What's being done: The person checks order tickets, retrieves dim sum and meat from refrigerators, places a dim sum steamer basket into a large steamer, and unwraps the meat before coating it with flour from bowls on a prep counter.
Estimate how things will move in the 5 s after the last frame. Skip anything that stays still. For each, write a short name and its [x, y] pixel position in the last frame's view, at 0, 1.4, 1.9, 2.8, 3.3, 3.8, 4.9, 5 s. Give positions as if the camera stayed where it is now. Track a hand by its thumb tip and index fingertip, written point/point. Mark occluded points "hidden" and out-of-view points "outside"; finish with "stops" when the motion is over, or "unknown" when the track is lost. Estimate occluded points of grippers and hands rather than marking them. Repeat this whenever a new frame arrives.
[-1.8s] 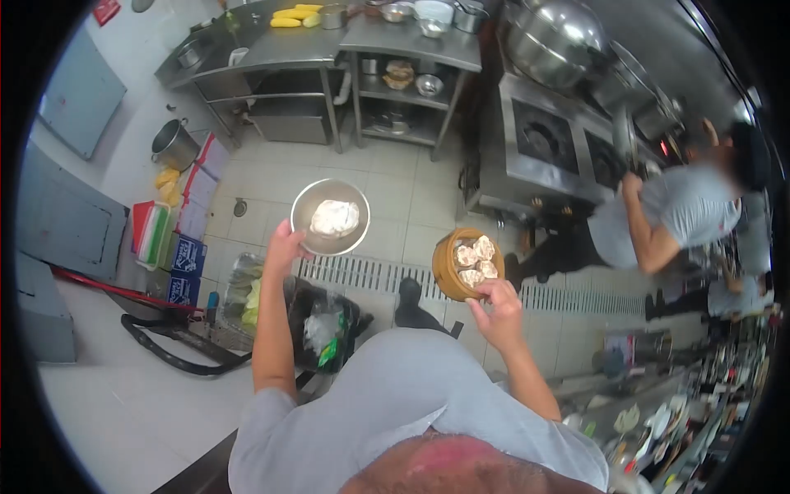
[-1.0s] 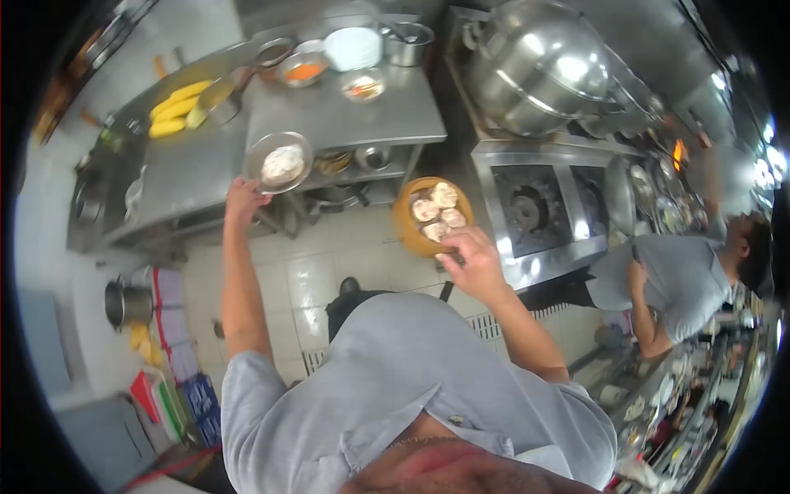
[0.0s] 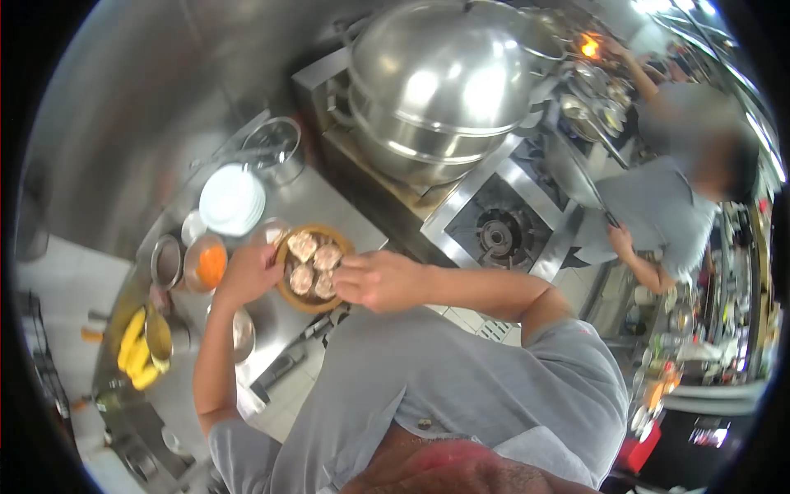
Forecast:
domed steel steamer lid: [442, 64] hidden hidden [444, 68] [439, 70] [440, 84] stops

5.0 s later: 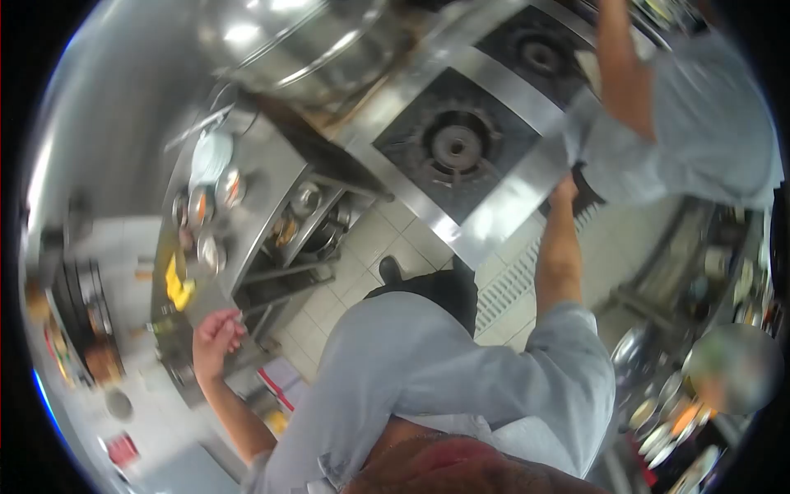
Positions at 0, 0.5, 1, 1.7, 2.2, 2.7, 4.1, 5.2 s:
translucent plastic jug: hidden [200, 349] [200, 349] [197, 348] [196, 352] [162, 401] stops
left hand: [231, 322]/[235, 313] [233, 366]/[237, 359] [234, 412]/[237, 408] [203, 356]/[198, 357] [190, 361]/[191, 356] [162, 410]/[159, 406] [158, 317]/[160, 313] [169, 343]/[170, 337]
right hand: [563, 163]/[558, 167] [496, 315]/[495, 317] [332, 285]/[334, 281] [170, 333]/[174, 331] [160, 302]/[166, 300] [148, 377]/[143, 373] [157, 318]/[159, 317] [202, 350]/[207, 353]

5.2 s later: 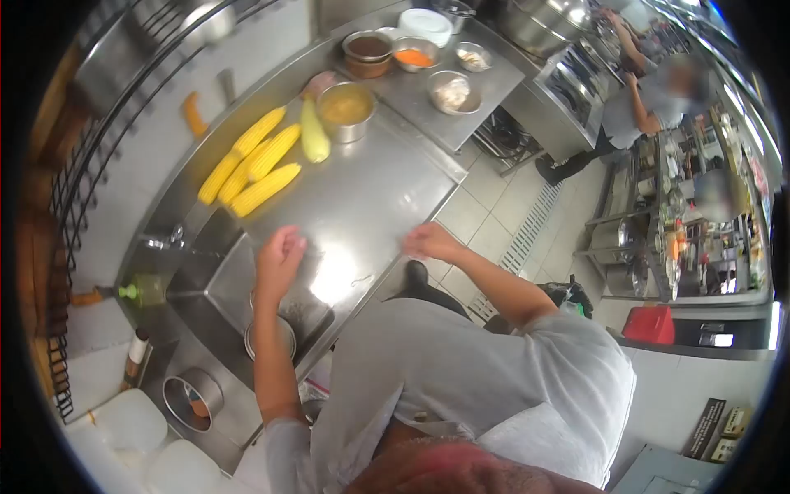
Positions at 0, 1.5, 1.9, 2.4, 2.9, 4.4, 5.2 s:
steel mixing bowl: [454, 94] [454, 94] [451, 93] [566, 120] [642, 246] [681, 304] [694, 295]
lump of pale raw meat: [453, 93] [459, 93] [448, 96] [565, 114] [637, 203] [681, 305] [688, 295]
clear plastic bag: [453, 93] [458, 93] [447, 95] [564, 113] [637, 202] [681, 305] [688, 294]
left hand: [304, 243]/[297, 232] [461, 81]/[456, 78] [456, 84]/[452, 80] [573, 110]/[573, 106] [646, 199]/[646, 195] [688, 307]/[687, 305] [692, 289]/[690, 288]
right hand: [405, 242]/[410, 250] outside [463, 101]/[463, 105] [570, 139]/[569, 141] [636, 259]/[637, 261] [679, 313]/[678, 314] [693, 303]/[692, 303]

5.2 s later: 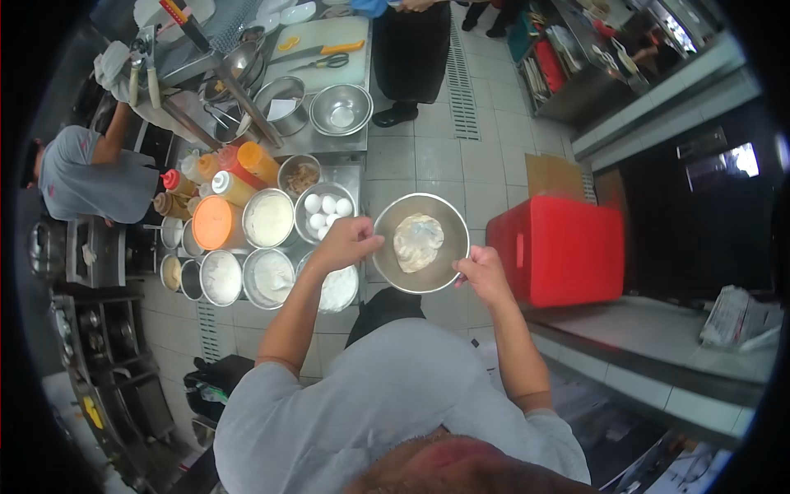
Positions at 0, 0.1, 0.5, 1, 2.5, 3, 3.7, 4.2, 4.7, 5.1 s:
steel mixing bowl: [420, 242] [423, 221] [422, 140] [382, 98] [334, 60] [318, 51] [326, 50] stops
lump of pale raw meat: [417, 243] [422, 224] [418, 153] [378, 114] [333, 72] [318, 60] [324, 53] stops
clear plastic bag: [418, 240] [422, 221] [416, 150] [374, 114] [331, 72] [316, 60] [322, 52] stops
orange-handled knife: [321, 51] [321, 51] [321, 51] [321, 44] [332, 25] stops
dark-handled kitchen scissors: [326, 62] [326, 62] [326, 62] [326, 62] [326, 62] [360, 41] [351, 23] [339, 36] [343, 23] [346, 30]
left hand: [380, 238]/[366, 241] [385, 219]/[371, 225] [387, 153]/[378, 160] [358, 115]/[356, 121] [330, 67]/[334, 71] [315, 62]/[318, 66] [311, 38]/[307, 42] [320, 32]/[315, 37] [274, 74]/[267, 81] [322, 56]/[315, 63]
right hand: [455, 263]/[455, 266] [459, 238]/[459, 242] [463, 119]/[464, 133] [366, 37]/[365, 33] [347, 30]/[344, 25] [373, 36]/[374, 33] [373, 21]/[367, 9] [352, 29]/[350, 23] [355, 21]/[358, 15] [337, 43]/[317, 33]

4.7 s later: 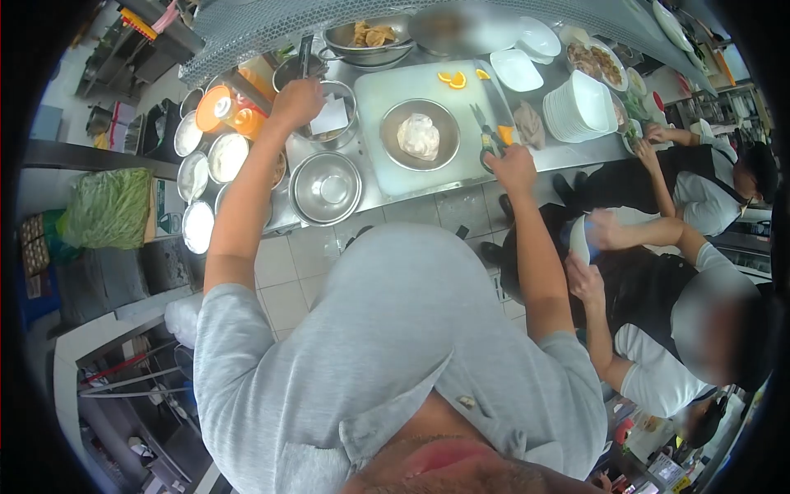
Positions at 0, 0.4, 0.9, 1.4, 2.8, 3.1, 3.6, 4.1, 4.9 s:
steel mixing bowl: [420, 135] [420, 135] [420, 135] [420, 135] [420, 135] [420, 135] [420, 135] [419, 139] [338, 112]
lump of pale raw meat: [418, 136] [411, 132] [416, 110] [412, 119] [425, 136] [422, 142] [412, 138] [401, 142] [313, 78]
clear plastic bag: [418, 136] [411, 132] [412, 99] [407, 111] [415, 122] [400, 97] [323, 113] stops
left hand: [323, 98]/[316, 94] [372, 142]/[368, 135] [395, 105]/[404, 109] [419, 134]/[426, 104] [416, 123]/[409, 114] [396, 96]/[390, 94] [362, 128]/[349, 129] [391, 139]/[380, 144] [326, 137]/[338, 139]
right hand: [487, 156]/[505, 157] [416, 149]/[428, 115] [410, 123]/[436, 97] [423, 123]/[438, 118] [421, 98]/[420, 98] [419, 92]/[423, 86] [418, 154]/[418, 122] [406, 158]/[401, 126] [310, 73]/[304, 61]

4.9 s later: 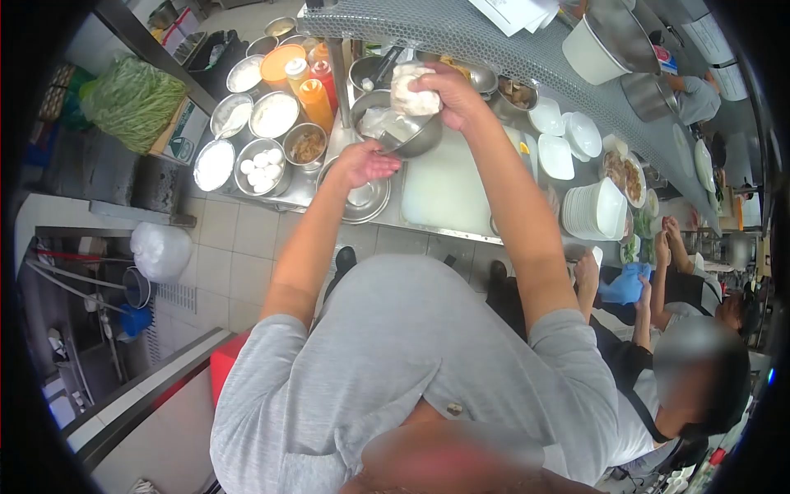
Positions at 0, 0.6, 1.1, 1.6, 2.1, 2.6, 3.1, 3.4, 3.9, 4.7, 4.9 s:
steel mixing bowl: [405, 127] [402, 113] [436, 158] [423, 174] [337, 181] [272, 172] [248, 166] stops
lump of pale raw meat: [413, 90] [384, 67] [438, 118] [440, 173] [351, 174] [278, 161] [241, 159] [232, 154] [245, 163] [217, 153] [222, 153]
left hand: [381, 143]/[389, 150] [388, 140]/[403, 142] [403, 159]/[402, 165] [391, 174]/[385, 181] [307, 189]/[305, 198] [250, 186]/[250, 195] [227, 176]/[224, 183] [227, 149]/[239, 142] [247, 172]/[251, 141] [222, 145]/[240, 140] [225, 149]/[238, 138]
right hand: [412, 84]/[406, 69] [378, 48]/[377, 44] [434, 115]/[432, 100] [439, 173]/[438, 153] [350, 176]/[346, 156] [274, 163]/[276, 146] [238, 160]/[249, 143] [227, 162]/[245, 138] [237, 156]/[250, 146] [219, 147]/[234, 132] [233, 140]/[242, 142]

